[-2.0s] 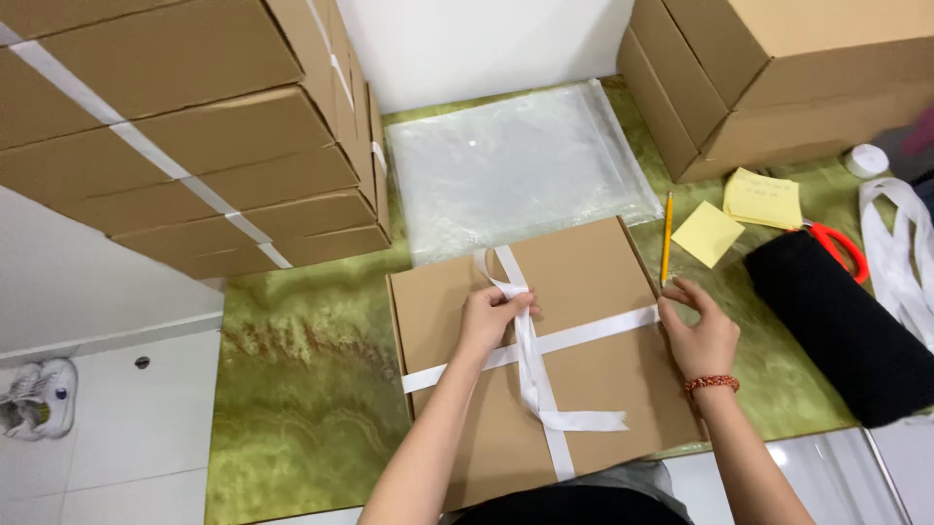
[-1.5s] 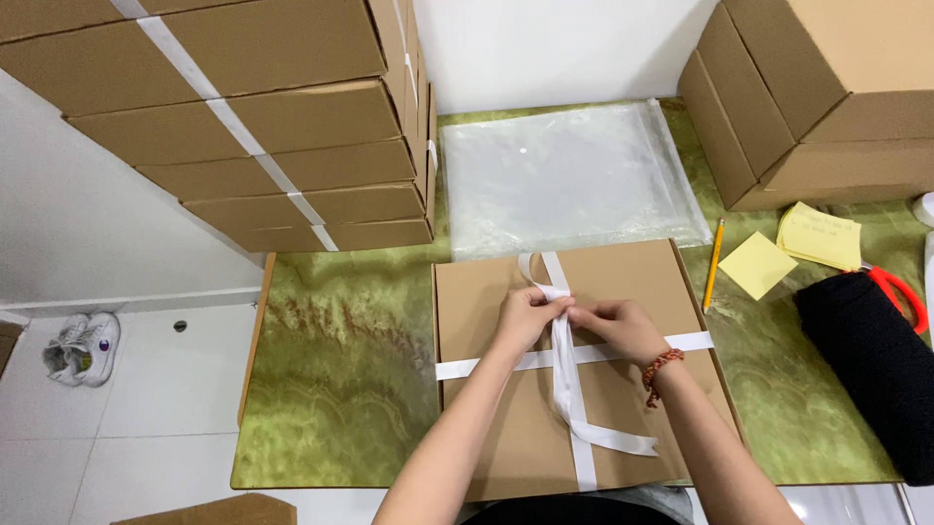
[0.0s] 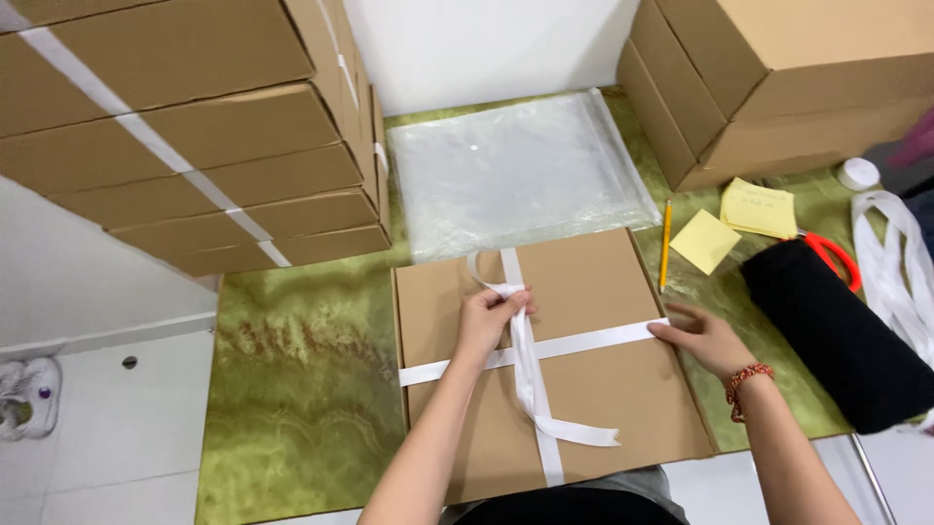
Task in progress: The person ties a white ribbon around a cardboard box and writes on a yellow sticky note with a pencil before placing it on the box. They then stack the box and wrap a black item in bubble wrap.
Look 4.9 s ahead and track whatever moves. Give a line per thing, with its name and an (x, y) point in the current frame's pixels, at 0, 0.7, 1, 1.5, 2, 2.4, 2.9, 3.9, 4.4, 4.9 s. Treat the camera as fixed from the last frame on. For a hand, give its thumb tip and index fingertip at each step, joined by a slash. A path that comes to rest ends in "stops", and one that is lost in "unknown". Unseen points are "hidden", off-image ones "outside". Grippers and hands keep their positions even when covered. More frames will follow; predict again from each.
flat brown cardboard box: (543, 362) (549, 358) (549, 358) (549, 358) (549, 358) (539, 345) (548, 339) (560, 339) stops
white ribbon: (522, 341) (528, 336) (528, 336) (523, 334) (526, 333) (524, 326) (534, 321) (525, 324) (522, 330) (535, 329)
left hand: (535, 295)/(528, 290) (541, 289)/(529, 287) (540, 288)/(529, 285) (541, 287)/(532, 282) (529, 290)/(519, 290) (382, 327)/(372, 332) (402, 337)/(401, 339) (524, 258)/(519, 273) (503, 244)/(496, 257) (517, 265)/(506, 277)
right hand: (646, 329)/(664, 306) (518, 309)/(527, 315) (518, 307)/(524, 312) (517, 301)/(515, 304) (515, 307)/(513, 305) (529, 282)/(521, 292) (538, 276)/(530, 284) (519, 293)/(517, 289) (517, 302)/(515, 297) (523, 304)/(524, 299)

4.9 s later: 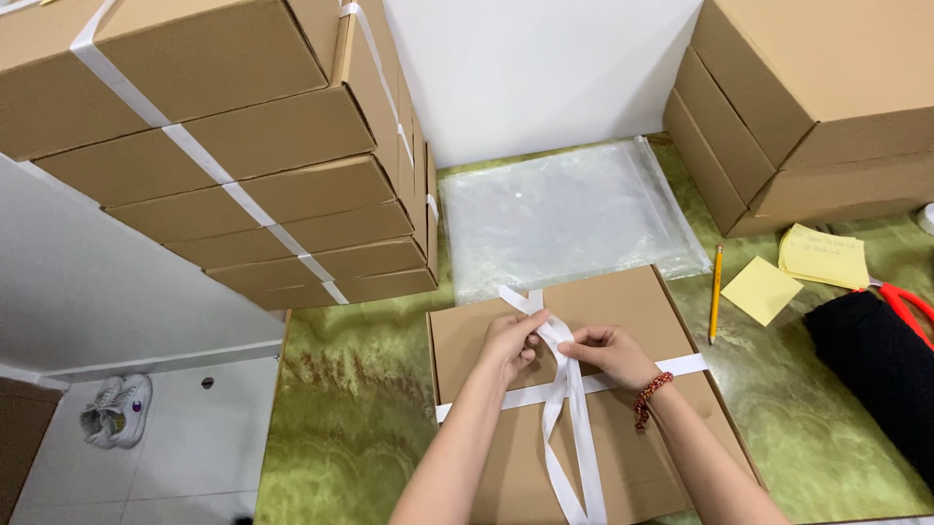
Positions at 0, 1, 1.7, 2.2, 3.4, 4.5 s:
flat brown cardboard box: (581, 400) (581, 400) (581, 400) (547, 404) (543, 414) (543, 414)
white ribbon: (568, 376) (560, 381) (536, 375) (534, 391) stops
left hand: (550, 312)/(540, 323) (542, 356)/(546, 373) (528, 353)/(533, 365) (523, 367)/(530, 383) (531, 369)/(537, 378) (506, 366)/(520, 379)
right hand: (555, 352)/(556, 346) (517, 297)/(536, 302) (510, 294)/(521, 291) (671, 355)/(675, 366) (511, 330)/(496, 327) (533, 304)/(534, 308)

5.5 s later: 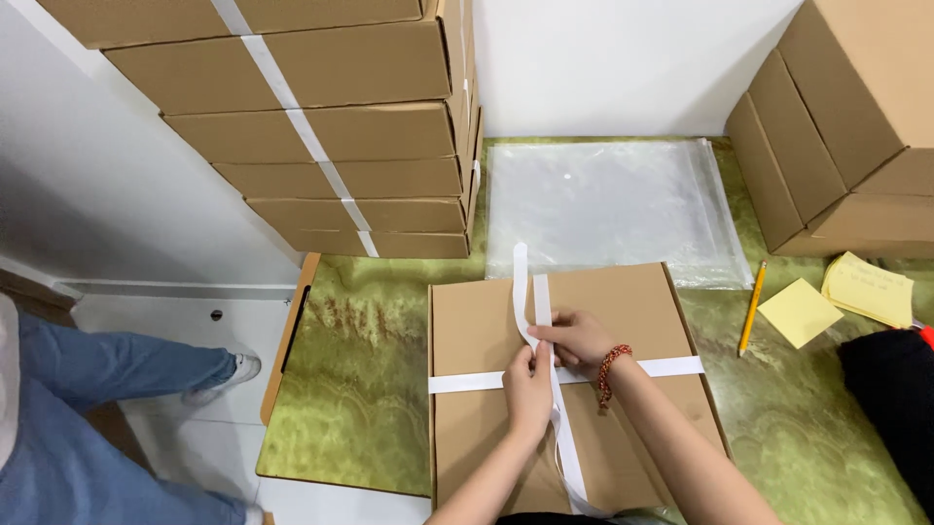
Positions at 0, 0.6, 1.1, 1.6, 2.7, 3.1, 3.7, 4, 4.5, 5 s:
left hand: (541, 343)/(550, 367) (552, 344)/(555, 374) (565, 348)/(556, 364) (573, 349)/(561, 369) (592, 369)/(562, 369) (511, 329)/(499, 341) (559, 377)/(555, 366) (557, 376)/(543, 380) (545, 366)/(541, 372) (444, 373)/(436, 328)
right hand: (529, 330)/(541, 335) (562, 346)/(582, 360) (630, 383)/(632, 393) (615, 352)/(608, 342) (582, 377)/(571, 375) (576, 374)/(571, 374) (572, 369)/(567, 377) (568, 370)/(582, 387) (586, 388)/(558, 372) (584, 380)/(559, 373)

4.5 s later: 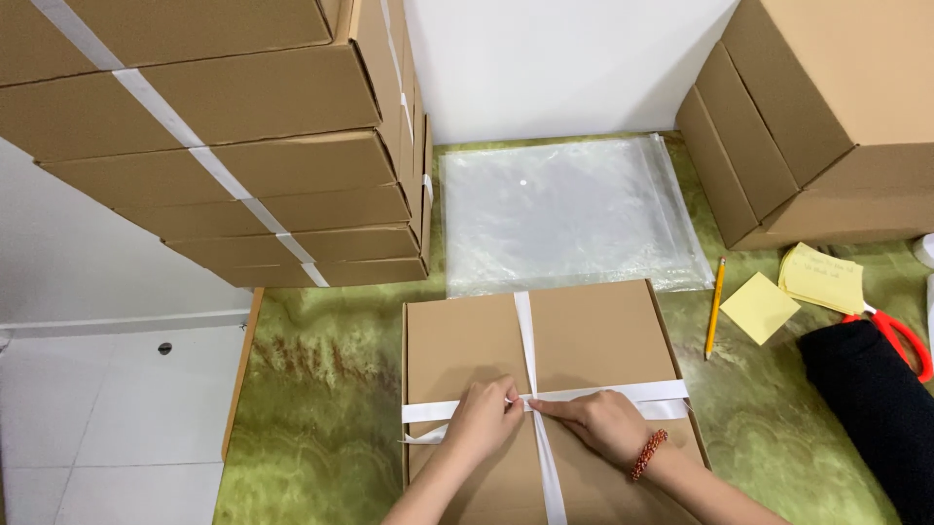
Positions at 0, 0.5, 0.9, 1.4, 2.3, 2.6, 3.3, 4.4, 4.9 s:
white ribbon: (530, 401) (535, 403) (533, 403) (539, 399) (537, 405) (538, 403) (541, 410) (554, 402) (551, 399)
left hand: (515, 400)/(511, 407) (408, 421)/(395, 370) (499, 405)/(498, 401) (505, 407)/(491, 410) (507, 405)/(489, 411) (506, 404)/(490, 407) (528, 394)/(524, 411) (548, 397)/(556, 397) (545, 396)/(558, 395)
right hand: (559, 416)/(529, 403) (556, 409)/(530, 403) (549, 409)/(528, 408) (560, 397)/(567, 389) (569, 415)/(593, 439) (565, 431)/(587, 449) (554, 423)/(577, 449) (565, 408)/(551, 402) (553, 405)/(554, 410)

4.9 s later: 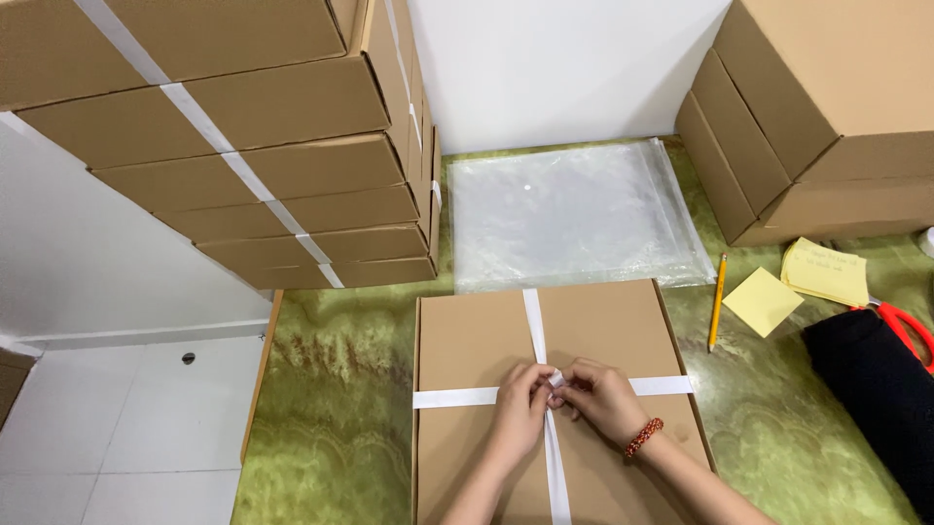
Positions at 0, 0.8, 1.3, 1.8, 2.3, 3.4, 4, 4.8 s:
left hand: (547, 381)/(559, 379) (556, 397)/(559, 382) (548, 381)/(557, 377) (547, 385)/(558, 381) (547, 384)/(559, 378) (556, 396)/(564, 406) (551, 394)/(559, 402) (547, 387)/(556, 392)
right hand: (555, 389)/(555, 394) (555, 394)/(545, 382) (555, 393)/(569, 383) (564, 393)/(560, 415) (555, 408)/(560, 418) (563, 396)/(559, 402) (557, 404)/(559, 404) (553, 403)/(557, 403)

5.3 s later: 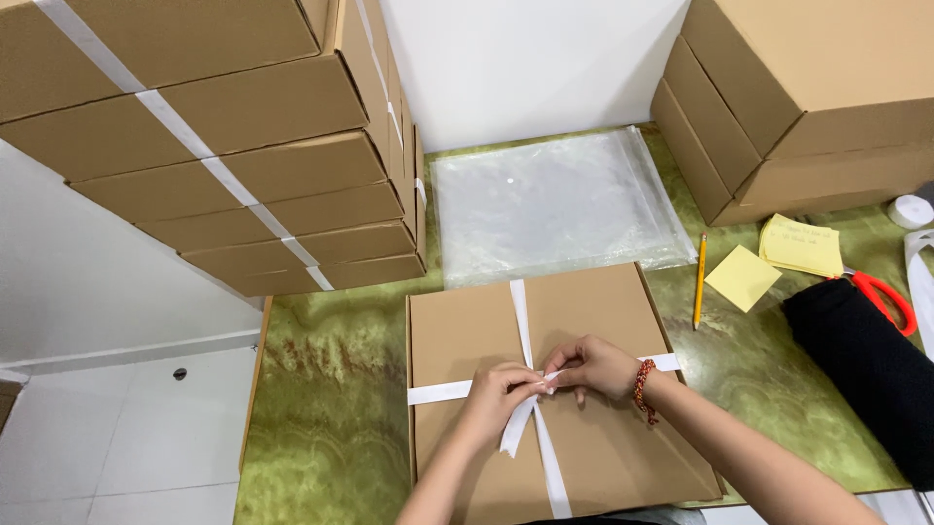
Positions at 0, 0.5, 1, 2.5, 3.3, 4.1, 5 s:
left hand: (546, 387)/(550, 389) (538, 385)/(542, 384) (535, 385)/(534, 388) (496, 385)/(498, 393) (500, 382)/(513, 384) (527, 419)/(521, 421) (519, 378)/(514, 378)
right hand: (548, 383)/(546, 383) (543, 377)/(547, 381) (549, 362)/(535, 365) (570, 371)/(573, 378) (561, 368)/(558, 369) (557, 351)/(556, 355) (577, 372)/(575, 361)

